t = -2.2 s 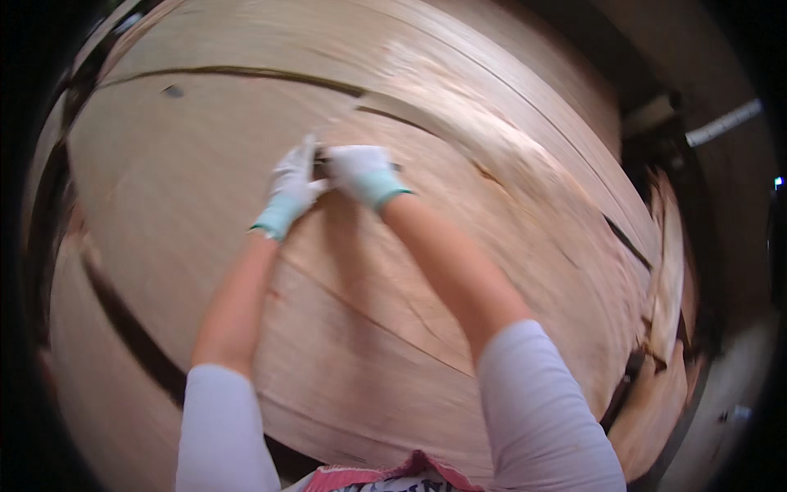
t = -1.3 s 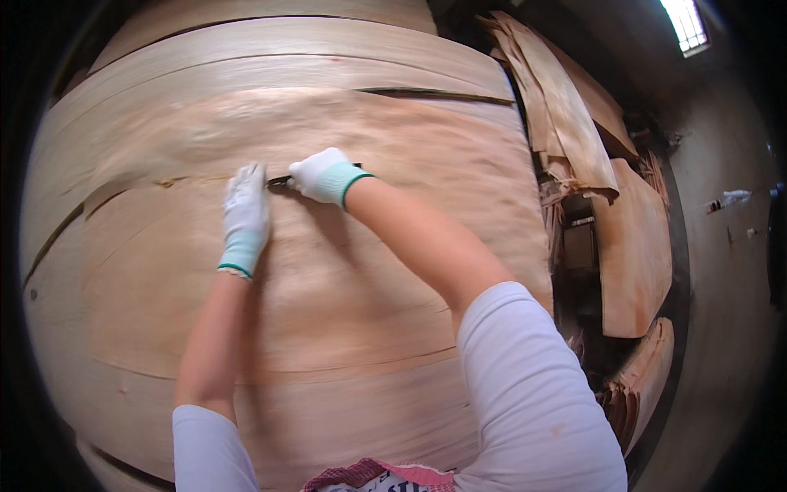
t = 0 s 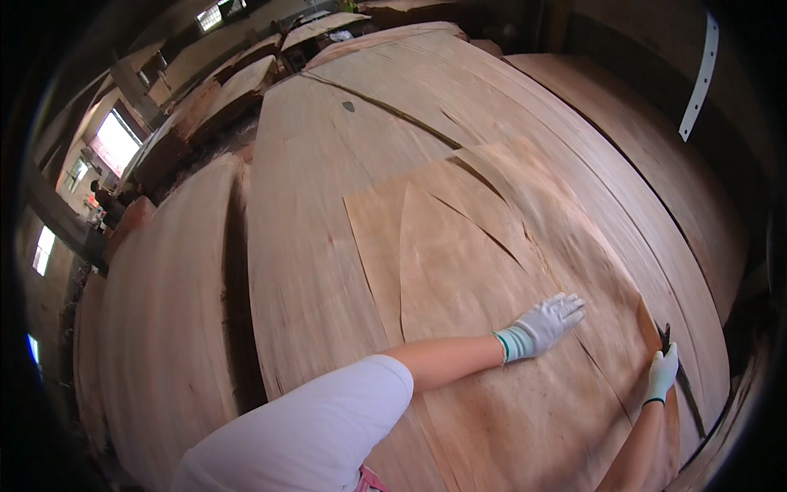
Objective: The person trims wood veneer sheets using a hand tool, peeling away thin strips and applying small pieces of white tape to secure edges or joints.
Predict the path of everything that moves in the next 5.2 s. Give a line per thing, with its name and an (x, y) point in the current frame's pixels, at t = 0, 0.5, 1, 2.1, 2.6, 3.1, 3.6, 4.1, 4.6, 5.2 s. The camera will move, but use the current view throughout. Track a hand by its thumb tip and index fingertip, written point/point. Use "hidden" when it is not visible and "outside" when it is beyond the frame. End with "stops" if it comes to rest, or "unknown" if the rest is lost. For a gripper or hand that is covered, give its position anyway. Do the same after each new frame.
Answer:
black-handled veneer knife: (665, 341) (753, 284) hidden outside (316, 343) (332, 491) hidden (687, 301) (498, 288) (287, 371)
thin orange-brown veneer sheet: (529, 246) (628, 228) (541, 202) (199, 219) (229, 115) (334, 48) (338, 97) stops
white tape strip: (702, 80) (702, 80) (702, 80) (702, 80) (702, 80) (702, 80) (702, 80) (702, 80) (706, 179) (389, 213)
left hand: (568, 328)/(579, 313) (575, 336)/(567, 330) (519, 359)/(547, 334) (129, 134)/(142, 120) (167, 64)/(171, 46) (270, 32)/(276, 27) (379, 63)/(390, 46) (384, 203)/(409, 192) (583, 146)/(609, 117) outside
right hand: (659, 354)/(667, 344) (746, 299)/(755, 279) unknown

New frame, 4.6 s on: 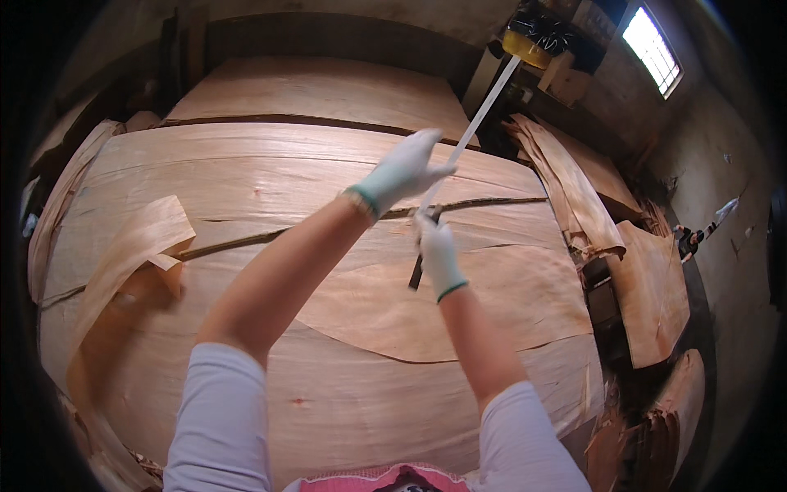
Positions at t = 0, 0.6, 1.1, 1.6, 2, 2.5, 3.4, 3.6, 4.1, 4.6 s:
black-handled veneer knife: (422, 252) (411, 435) (468, 408) outside (321, 396) (381, 398) (525, 414) (553, 445) (618, 435) (619, 394)
white tape strip: (473, 125) (452, 270) outside (162, 432) (297, 372) (360, 391) (499, 424) (537, 448) (632, 430) (631, 384)
left hand: (451, 164)/(438, 137) (486, 74)/(494, 83) (597, 301)/(584, 212) unknown
right hand: (419, 212)/(415, 216) (405, 431)/(407, 422) (478, 358)/(450, 347) outside (301, 369)/(301, 374) (364, 369)/(364, 376) (530, 386)/(527, 390) (566, 420)/(562, 423) (616, 430)/(622, 426) (618, 391)/(620, 386)

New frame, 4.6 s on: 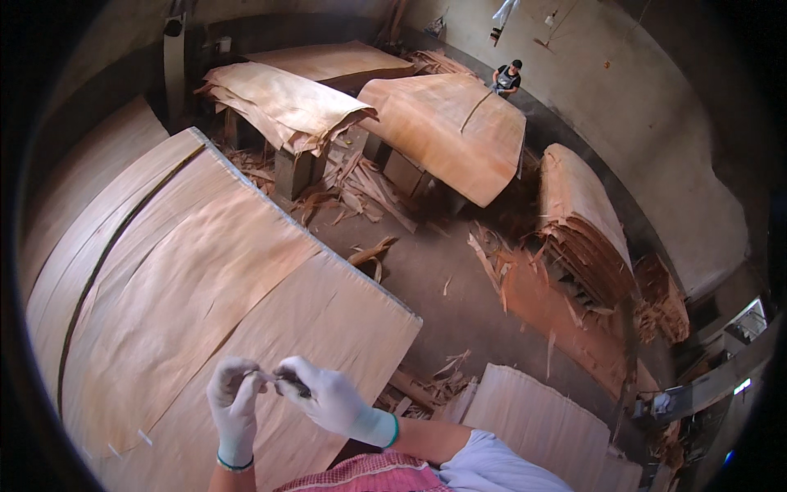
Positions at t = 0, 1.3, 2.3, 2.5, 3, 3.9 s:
black-handled veneer knife: (295, 383) (312, 304) (267, 362) (292, 351) (294, 314) (349, 217)
white tape strip: (268, 378) (236, 342) (240, 363) (272, 355) (284, 328) (355, 254)
left hand: (253, 374)/(251, 369) (148, 365)/(145, 348) (200, 340)/(204, 342) (236, 336)/(233, 335) (242, 318)/(232, 308) (319, 266)/(311, 258)
right hand: (283, 382)/(284, 370) (298, 314)/(286, 296) (254, 365)/(257, 367) (280, 355)/(283, 359) (286, 316)/(292, 315) (343, 218)/(349, 217)

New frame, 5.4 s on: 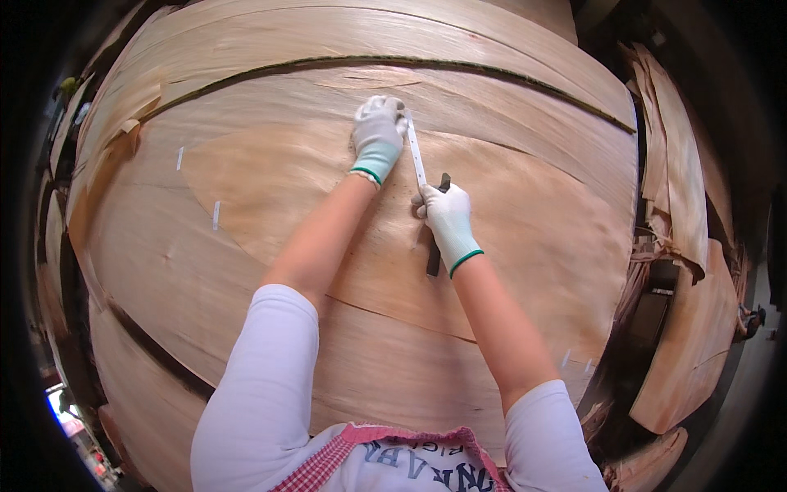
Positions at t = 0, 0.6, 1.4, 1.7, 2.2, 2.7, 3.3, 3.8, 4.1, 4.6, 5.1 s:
black-handled veneer knife: (438, 228) (565, 217) (621, 213) (629, 228) (641, 235) (631, 242) (571, 248) (475, 169) (467, 145) (515, 224) (606, 455)
white tape strip: (416, 154) (564, 160) (621, 210) (633, 225) (636, 225) (628, 235) (560, 213) (434, 123) (416, 100) (472, 140) (472, 140)
left hand: (404, 118)/(401, 110) (491, 161)/(494, 129) (587, 202)/(591, 191) (620, 229)/(629, 224) (617, 217)/(632, 201) (615, 229)/(621, 221) (447, 140)/(440, 115) (376, 124)/(356, 105) (383, 120)/(360, 85) (375, 131)/(372, 100) (357, 393)/(326, 380)
right hand: (424, 183)/(420, 195) (562, 170)/(556, 178) (615, 208)/(619, 212) (622, 219)/(621, 227) (635, 223)/(634, 224) (623, 231)/(622, 238) (562, 211)/(564, 222) (444, 119)/(450, 130) (422, 99)/(431, 110) (469, 196)/(478, 193) (616, 454)/(611, 441)

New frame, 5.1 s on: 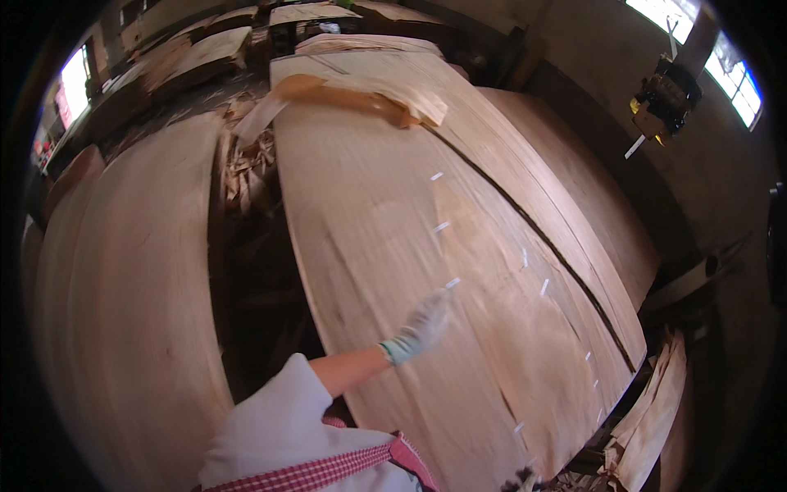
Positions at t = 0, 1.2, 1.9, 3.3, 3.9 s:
black-handled veneer knife: (525, 477) hidden (279, 41) (419, 107) (409, 68)
thin orange-brown veneer sheet: (350, 92) (350, 92) (347, 101) (379, 102) (446, 109)
left hand: (446, 315)/(450, 294) (189, 217)/(189, 210) (237, 132)/(238, 130) (309, 32)/(318, 30) (357, 26)/(362, 23)
right hand: (537, 472)/(532, 468) (98, 128)/(89, 100) (300, 19)/(291, 27) (434, 94)/(434, 98) (429, 49)/(436, 55)

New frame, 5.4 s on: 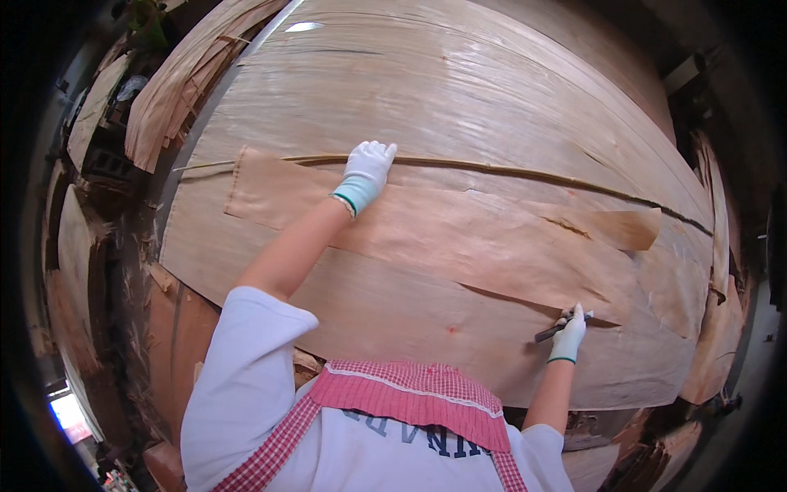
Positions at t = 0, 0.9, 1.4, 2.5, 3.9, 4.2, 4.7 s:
black-handled veneer knife: (559, 326) (579, 294) (655, 255) (520, 221) (551, 268) (556, 196) (538, 197)
thin orange-brown veneer sheet: (443, 234) (414, 221) (522, 147) (506, 221) (514, 231) (519, 228) (512, 225)
left hand: (383, 162)/(391, 152) (385, 264)/(395, 229) (396, 97)/(409, 87) (428, 174)/(431, 161) (440, 187)/(427, 160) (438, 191)/(441, 181) (437, 201)/(445, 188)
right hand: (579, 302)/(575, 309) (595, 264)/(591, 269) (670, 223)/(666, 225) (517, 225)/(522, 229) (550, 266)/(556, 263) (548, 203)/(552, 197) (533, 209)/(539, 201)

